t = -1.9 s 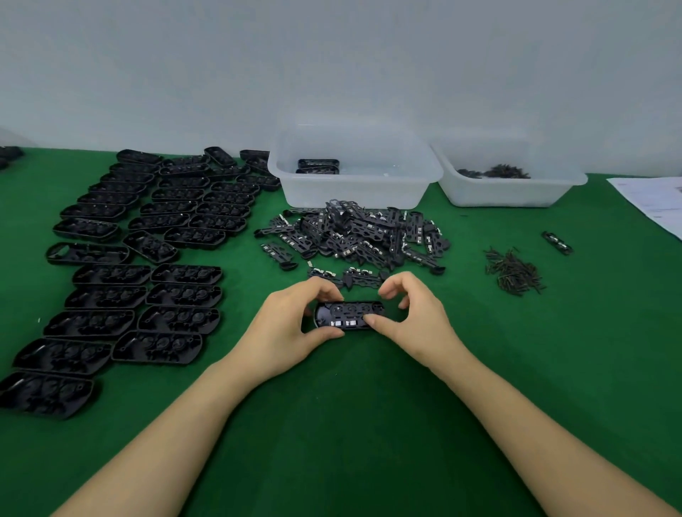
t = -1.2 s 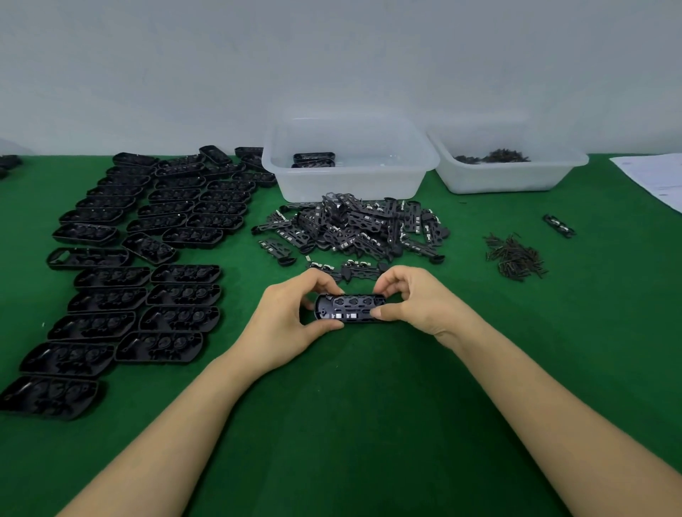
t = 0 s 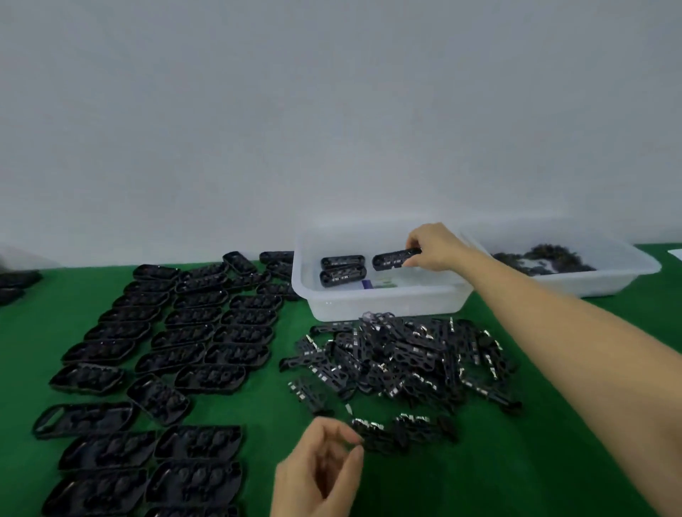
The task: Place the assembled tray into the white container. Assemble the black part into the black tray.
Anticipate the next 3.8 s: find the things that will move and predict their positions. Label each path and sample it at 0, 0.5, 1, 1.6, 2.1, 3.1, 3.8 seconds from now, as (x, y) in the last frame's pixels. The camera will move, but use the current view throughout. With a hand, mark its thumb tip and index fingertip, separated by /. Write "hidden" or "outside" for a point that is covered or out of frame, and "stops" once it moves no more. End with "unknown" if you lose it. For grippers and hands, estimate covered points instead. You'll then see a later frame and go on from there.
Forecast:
black tray: (210, 377) (210, 377) (210, 377) (210, 377) (208, 380) outside outside
black part with metal contacts: (373, 433) (373, 433) (373, 433) hidden hidden (375, 431) outside

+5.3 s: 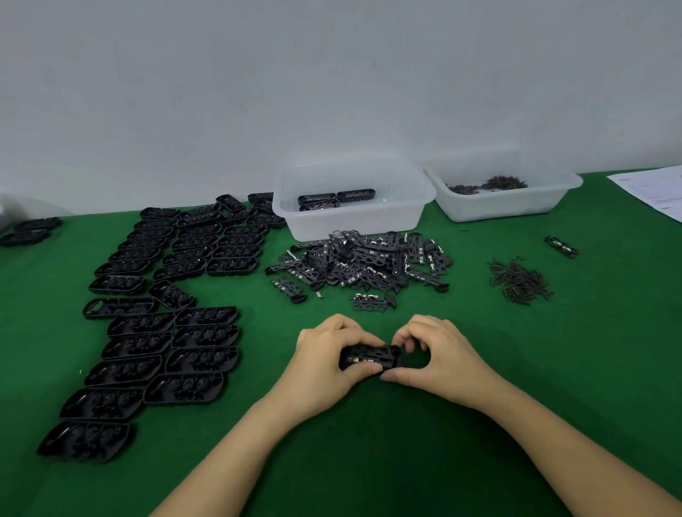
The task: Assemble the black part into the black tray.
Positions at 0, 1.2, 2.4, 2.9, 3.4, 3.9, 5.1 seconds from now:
black tray: (368, 359) (366, 360) (369, 355) (369, 355) (378, 356) (381, 354) (365, 353)
black part with metal contacts: (368, 357) (368, 362) (367, 355) (367, 355) (379, 356) (382, 353) (366, 354)
left hand: (381, 363)/(386, 340) (357, 382)/(349, 350) (386, 313)/(380, 310) (368, 314)/(365, 315) (380, 361)/(377, 356) (374, 367)/(371, 363) (360, 374)/(357, 338)
right hand: (377, 377)/(390, 351) (388, 369)/(391, 339) (375, 296)/(370, 297) (407, 289)/(406, 295) (417, 303)/(424, 285) (378, 369)/(382, 341) (377, 368)/(384, 340)

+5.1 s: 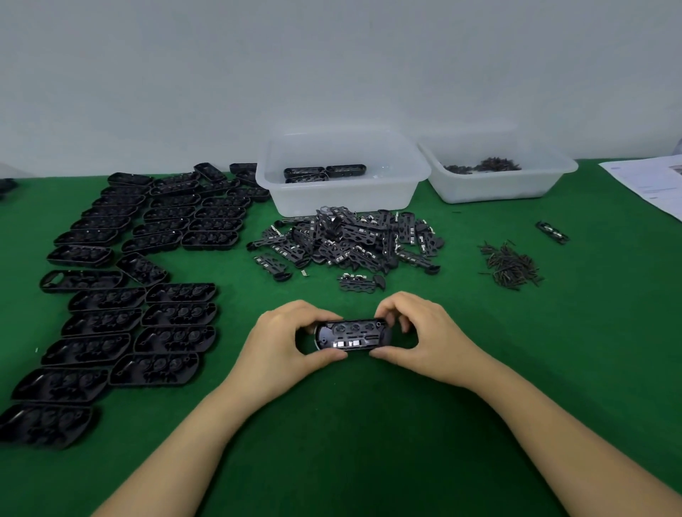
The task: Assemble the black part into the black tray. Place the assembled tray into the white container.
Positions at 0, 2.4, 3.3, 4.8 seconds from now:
black tray: (352, 335) hidden (347, 164) (347, 164)
black part with metal contacts: (353, 336) hidden (347, 164) (347, 164)

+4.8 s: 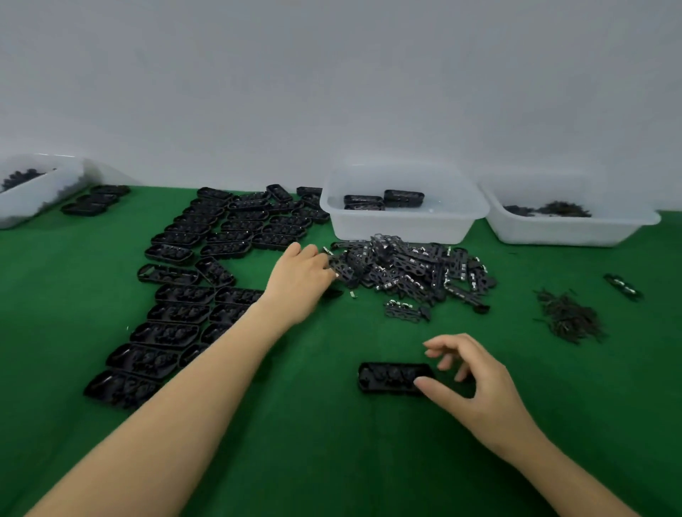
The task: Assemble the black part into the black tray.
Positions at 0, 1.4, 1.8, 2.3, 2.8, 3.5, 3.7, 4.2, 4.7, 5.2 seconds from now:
black part with metal contacts: (329, 291) (437, 331) (391, 362) (401, 370) (396, 375) (399, 375) (399, 375) (388, 368) (390, 368) (396, 367)
left hand: (315, 275)/(328, 273) (451, 355)/(446, 331) (404, 370)/(410, 350) (421, 386)/(423, 354) (390, 391)/(386, 376) (385, 391)/(395, 384) (385, 388)/(396, 374) (379, 385)/(385, 362) (378, 386)/(378, 371) (375, 387)/(373, 374)
right hand: (413, 382)/(421, 348) (442, 354)/(442, 350) (409, 394)/(415, 360) (407, 393)/(421, 369) (409, 394)/(421, 369) (546, 320)/(548, 310) (543, 315)/(541, 312) (405, 365)/(406, 365) (408, 371)/(415, 366) (412, 374)/(408, 357)

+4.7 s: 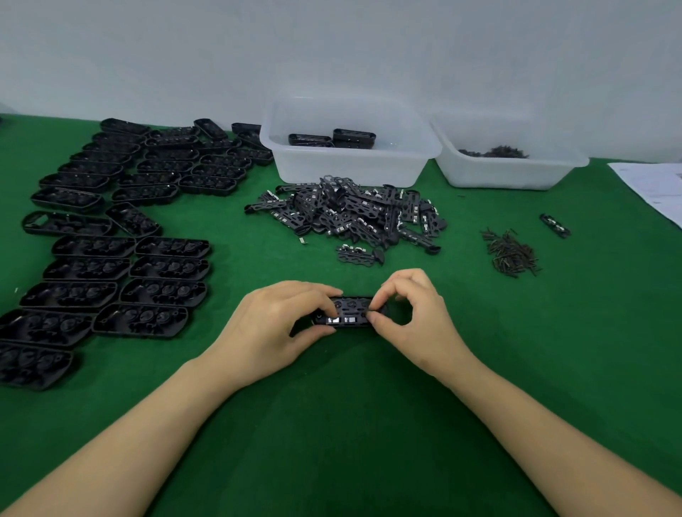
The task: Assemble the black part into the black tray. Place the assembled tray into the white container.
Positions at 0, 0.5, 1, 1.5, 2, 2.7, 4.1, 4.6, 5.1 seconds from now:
black tray: (344, 312) (351, 312) (348, 311) (349, 311) (352, 311) (354, 314) hidden hidden (309, 132)
black part with metal contacts: (345, 313) (351, 313) (349, 312) (350, 311) (352, 310) (354, 314) hidden hidden (309, 132)
left hand: (333, 332)/(332, 317) (330, 333)/(327, 320) (330, 332)/(329, 318) (329, 327)/(353, 309) (320, 327)/(362, 306) (336, 328)/(340, 307) unknown
right hand: (364, 314)/(371, 309) (368, 317)/(363, 301) (363, 316)/(362, 296) (367, 319)/(362, 301) (367, 322)/(362, 300) (363, 320)/(367, 305) unknown

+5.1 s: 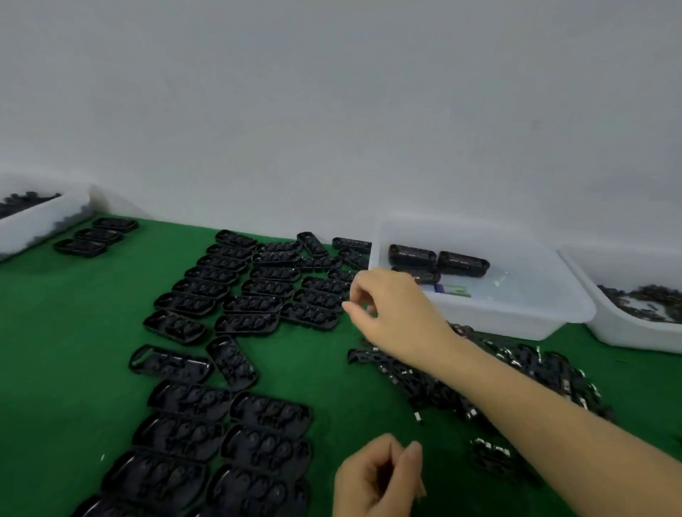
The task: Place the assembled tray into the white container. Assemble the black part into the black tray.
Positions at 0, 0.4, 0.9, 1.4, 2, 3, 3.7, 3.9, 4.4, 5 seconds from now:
black tray: (310, 317) (309, 316) (462, 496) outside outside outside outside outside outside outside
black part with metal contacts: (369, 356) (369, 356) (369, 356) (378, 353) outside outside outside outside outside outside

